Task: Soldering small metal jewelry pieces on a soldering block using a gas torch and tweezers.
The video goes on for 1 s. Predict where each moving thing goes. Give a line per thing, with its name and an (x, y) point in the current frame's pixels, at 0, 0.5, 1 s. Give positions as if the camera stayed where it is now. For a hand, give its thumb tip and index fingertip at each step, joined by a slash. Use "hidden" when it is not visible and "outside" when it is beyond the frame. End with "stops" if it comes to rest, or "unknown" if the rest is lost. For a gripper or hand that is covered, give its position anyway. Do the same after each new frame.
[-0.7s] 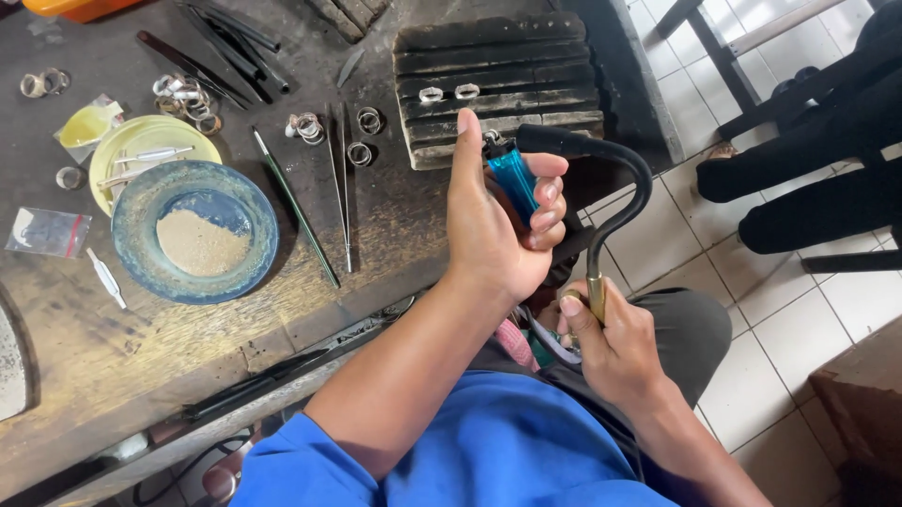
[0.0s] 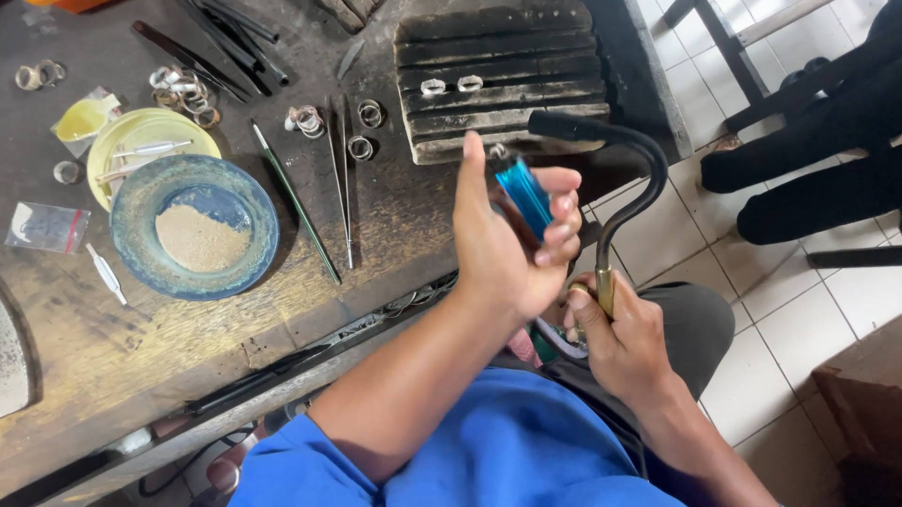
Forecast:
left hand: (472, 141)/(575, 185) (512, 151)/(581, 175) (502, 155)/(570, 175)

